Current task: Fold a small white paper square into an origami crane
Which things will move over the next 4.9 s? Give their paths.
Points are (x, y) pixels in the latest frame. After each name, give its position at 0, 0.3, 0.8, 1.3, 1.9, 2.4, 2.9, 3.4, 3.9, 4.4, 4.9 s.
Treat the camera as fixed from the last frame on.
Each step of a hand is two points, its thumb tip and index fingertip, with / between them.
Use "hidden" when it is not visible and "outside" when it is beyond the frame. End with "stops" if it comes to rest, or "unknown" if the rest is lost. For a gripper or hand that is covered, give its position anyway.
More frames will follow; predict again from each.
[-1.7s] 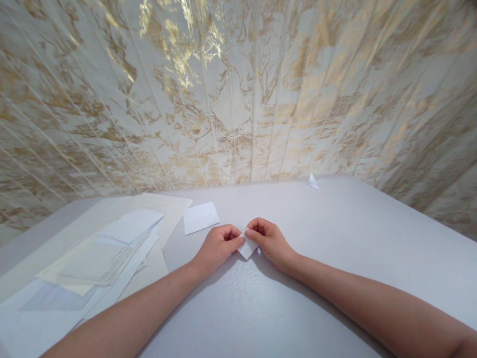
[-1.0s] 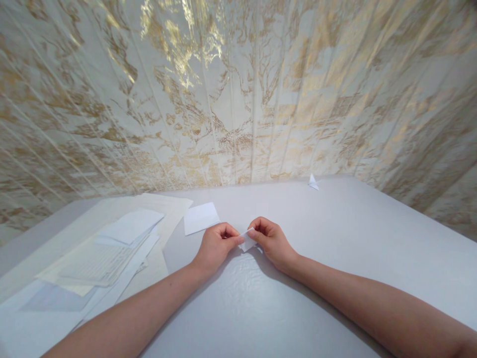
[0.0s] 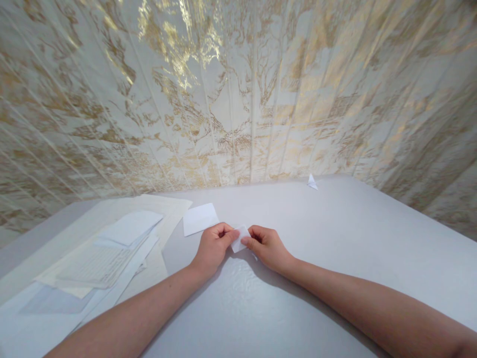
small folded white origami paper: (239, 239) (240, 237) (239, 234) (240, 238) (238, 243) (231, 248) (232, 247) (233, 246) (233, 250) (238, 228) (236, 229)
left hand: (239, 233)/(234, 242) (239, 232)/(236, 238) (243, 243)/(238, 236) (242, 233)/(238, 241) (233, 253)/(239, 238) (227, 260)/(233, 256) (229, 253)/(228, 260) (227, 257)/(229, 257) (231, 250)/(225, 249) (235, 240)/(232, 236) (231, 233)/(235, 232)
right hand: (243, 239)/(248, 246) (248, 235)/(247, 242) (245, 238)/(245, 240) (247, 234)/(244, 241) (246, 237)/(242, 235) (240, 255)/(235, 252) (239, 258)/(237, 255) (242, 252)/(240, 257) (245, 244)/(242, 249) (246, 233)/(246, 232) (244, 236)/(241, 236)

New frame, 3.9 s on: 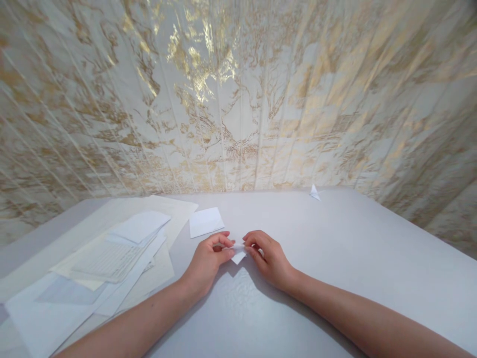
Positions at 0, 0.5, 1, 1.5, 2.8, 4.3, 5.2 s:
small folded white origami paper: (238, 253) (244, 231) (242, 232) stops
left hand: (237, 252)/(231, 251) (241, 242)/(238, 238) (237, 236)/(241, 235) (241, 241)/(242, 240) (238, 235)/(233, 239) stops
right hand: (250, 248)/(248, 252) (252, 237)/(251, 236) (249, 239)/(246, 239) (247, 240)/(248, 244) (246, 242)/(250, 238) (247, 242)/(254, 241) (244, 240)/(252, 237)

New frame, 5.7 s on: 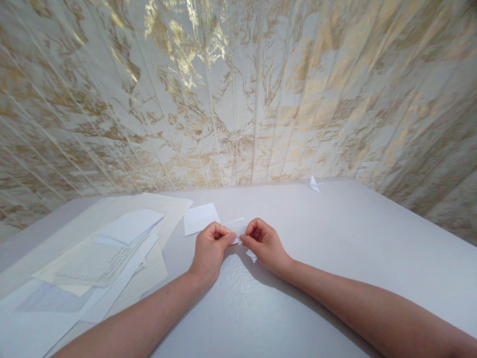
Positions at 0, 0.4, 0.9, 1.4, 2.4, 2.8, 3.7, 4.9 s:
small folded white origami paper: (236, 230) (239, 227) (240, 226) (238, 227) (236, 230) (238, 242) (233, 256) (231, 255)
left hand: (237, 234)/(230, 238) (239, 236)/(224, 218) (236, 233)/(232, 236) (236, 233)/(226, 237) (235, 232)/(223, 224) (236, 238)/(231, 224) (231, 247)/(237, 244) (221, 258)/(224, 265)
right hand: (241, 237)/(249, 237) (244, 234)/(253, 232) (243, 234)/(254, 232) (243, 233)/(253, 233) (239, 238)/(250, 236) (242, 237)/(243, 226) (236, 269)/(236, 257) (237, 249)/(235, 255)

